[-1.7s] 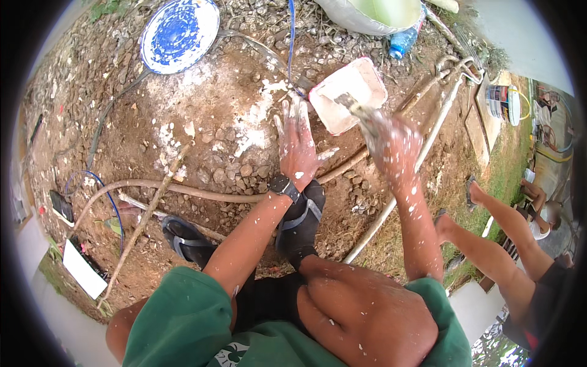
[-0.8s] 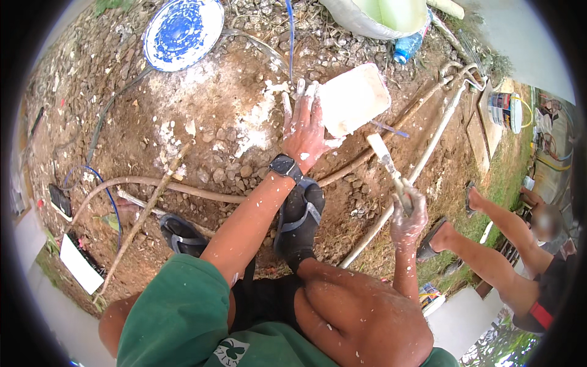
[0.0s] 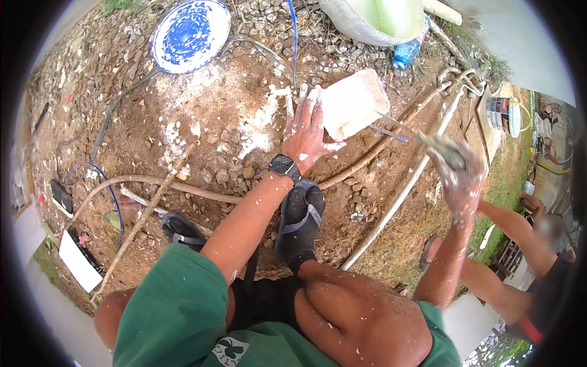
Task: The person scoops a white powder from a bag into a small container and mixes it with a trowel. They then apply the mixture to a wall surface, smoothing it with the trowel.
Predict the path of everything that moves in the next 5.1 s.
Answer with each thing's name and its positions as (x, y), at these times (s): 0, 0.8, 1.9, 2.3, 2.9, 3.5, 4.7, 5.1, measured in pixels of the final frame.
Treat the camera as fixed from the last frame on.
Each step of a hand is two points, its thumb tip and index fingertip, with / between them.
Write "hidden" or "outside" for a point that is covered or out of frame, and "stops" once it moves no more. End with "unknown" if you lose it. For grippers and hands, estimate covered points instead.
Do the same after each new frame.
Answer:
small pink rectangular plastic container: (354, 104) (359, 113) (355, 106) (356, 107) (341, 106) (319, 107) (319, 115) (320, 115)
putty knife with grey and orange handle: (423, 139) (346, 98) (382, 144) (373, 138) (361, 119) (338, 98) (364, 112) (368, 106)
left hand: (341, 148)/(316, 99) (327, 148)/(320, 104) (321, 146)/(313, 102) (341, 148)/(320, 101) (331, 140)/(313, 88) (312, 140)/(290, 87) (310, 147)/(281, 95) (313, 150)/(280, 91)
right hand: (433, 158)/(435, 144) (335, 86)/(335, 74) (396, 164)/(392, 144) (384, 143)/(377, 128) (392, 108)/(395, 106) (357, 88)/(362, 87) (360, 110)/(367, 109) (369, 101)/(374, 99)

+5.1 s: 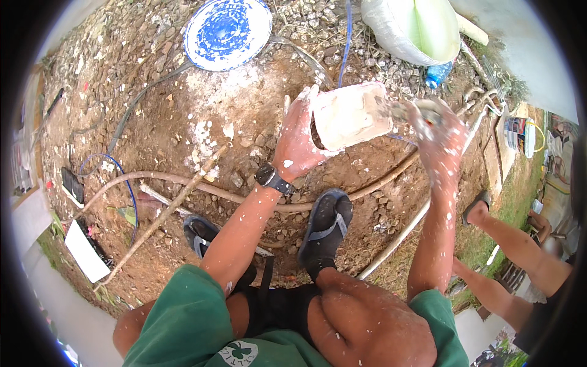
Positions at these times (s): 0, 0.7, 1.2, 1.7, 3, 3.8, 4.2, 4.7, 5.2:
small pink rectangular plastic container: (352, 116) (335, 115) (300, 98) hidden hidden hidden hidden hidden hidden
putty knife with grey and orange handle: (402, 110) (374, 126) (384, 121) hidden hidden hidden hidden hidden hidden
left hand: (342, 151)/(314, 88) (323, 148)/(314, 94) (298, 150)/(286, 91) unknown
right hand: (404, 106)/(408, 105) (393, 122)/(398, 116) (404, 111)/(405, 114) unknown

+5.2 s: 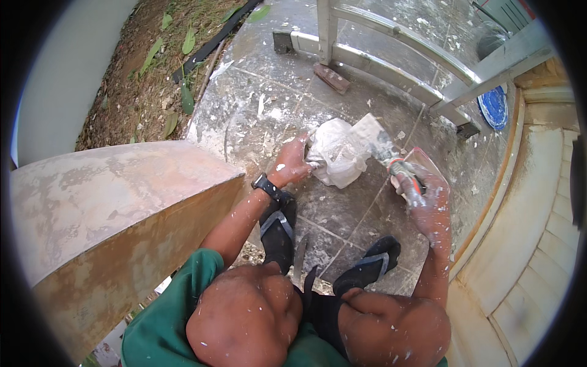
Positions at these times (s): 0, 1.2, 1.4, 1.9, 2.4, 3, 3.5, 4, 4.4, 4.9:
putty knife with grey and orange handle: (390, 158) (447, 210) (460, 226) (464, 230) (459, 220) (467, 233) (463, 226) stops
white plastic bag of powder: (338, 152) (372, 229) (389, 245) (401, 238) (405, 232) (412, 239) (413, 229) stops
left hand: (318, 163)/(312, 136) (353, 219)/(366, 200) (367, 245)/(385, 230) (392, 240)/(399, 234) (400, 230)/(404, 233) (410, 236)/(413, 241) (407, 222)/(412, 230) (405, 219)/(412, 226) (407, 215)/(415, 223) (405, 207)/(415, 221)
right hand: (401, 177)/(406, 170) (405, 227)/(416, 223) (424, 234)/(433, 229) (437, 231)/(443, 230) (439, 216)/(443, 220) (447, 233)/(451, 233) (444, 222)/(449, 225) stops

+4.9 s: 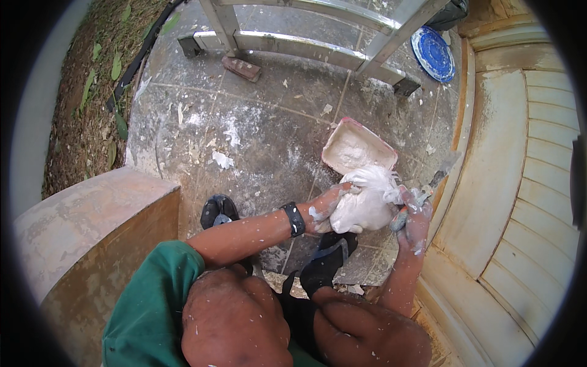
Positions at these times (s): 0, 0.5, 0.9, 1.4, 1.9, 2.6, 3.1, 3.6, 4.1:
small pink rectangular plastic container: (360, 152) (360, 152) (360, 152) (360, 152) (360, 152) (360, 152) (364, 157) (364, 155) (367, 170)
putty knife with grey and orange handle: (428, 190) (419, 197) (420, 190) (417, 191) (378, 198) (381, 174) (381, 166) (385, 179) (373, 186)
white plastic bag of powder: (365, 200) (358, 204) (358, 195) (355, 198) (319, 192) (250, 150) stops
left hand: (354, 182)/(371, 194) (345, 185)/(360, 196) (344, 181)/(357, 190) (344, 187)/(355, 195) (296, 197)/(304, 175) (282, 183)/(300, 115) (337, 167)/(354, 119) (344, 182)/(338, 131) (336, 211)/(333, 176)
right hand: (403, 190)/(407, 190) (394, 196)/(400, 198) (393, 191)/(400, 193) (392, 190)/(397, 194) (342, 210)/(349, 208) (398, 200)/(388, 180) (389, 187)/(384, 177) (393, 198)/(388, 181) (371, 203)/(375, 196)

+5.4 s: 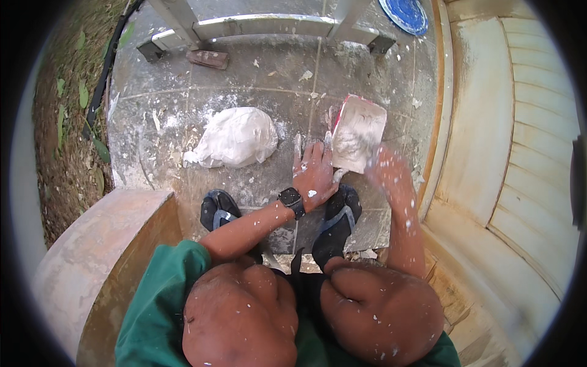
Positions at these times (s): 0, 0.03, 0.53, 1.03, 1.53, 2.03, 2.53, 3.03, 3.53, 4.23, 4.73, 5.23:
putty knife with grey and orange handle: (371, 151) (368, 155) (364, 157) (361, 159) (363, 149) (376, 124) (364, 131) (361, 131) (363, 133) (383, 154) (386, 139) (368, 179)
left hand: (334, 181)/(328, 149) (334, 181)/(328, 149) (333, 178)/(327, 147) (332, 175)/(327, 146) (334, 174)/(328, 143) (329, 166)/(325, 131) (328, 158)/(322, 108) (328, 145)/(340, 99) (323, 147)/(340, 99) (326, 151)/(337, 104) (327, 147)/(338, 103) (340, 172)/(320, 126)
right hand: (370, 164)/(372, 154) (371, 163)/(373, 153) (368, 174)/(368, 162) (371, 168)/(370, 161) (375, 153)/(373, 148) (382, 142)/(385, 137) (375, 150)/(372, 141) (380, 146)/(376, 141) (382, 149)/(375, 144) (389, 163)/(385, 152) (395, 149)/(396, 141) (368, 198)/(371, 186)

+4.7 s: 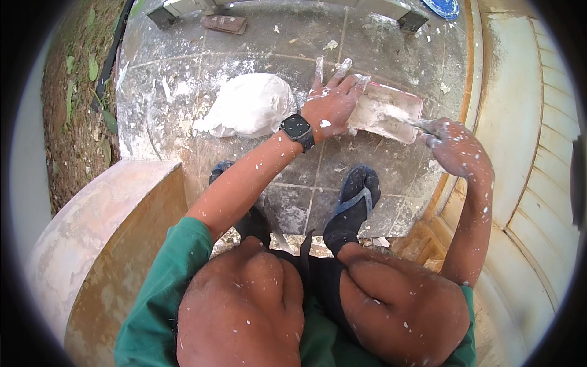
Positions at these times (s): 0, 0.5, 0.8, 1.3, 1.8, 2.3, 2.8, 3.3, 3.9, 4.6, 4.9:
small pink rectangular plastic container: (385, 110) (381, 127) (380, 128) (382, 127) (387, 122) (389, 125) (385, 135) (391, 129) stops
putty knife with grey and orange handle: (413, 123) (389, 165) (393, 170) (388, 169) (401, 164) (419, 163) (403, 136) (419, 147) (399, 142) (396, 143) (393, 123)
left hand: (349, 127)/(364, 80) (360, 155)/(343, 104) (360, 153)/(338, 107) (355, 153)/(354, 96) (362, 150)/(357, 97) (367, 161)/(357, 106) (366, 164)/(357, 114) (371, 166)/(357, 110) (367, 165)/(357, 114) stops
right hand: (422, 135)/(423, 127) (387, 185)/(391, 173) (390, 198)/(396, 186) (397, 181)/(385, 178) (398, 180)/(397, 170) (426, 190)/(426, 180) (410, 128)/(409, 120) (425, 155)/(423, 157) (411, 151)/(410, 152) (403, 156)/(403, 156) (405, 164)/(405, 161)

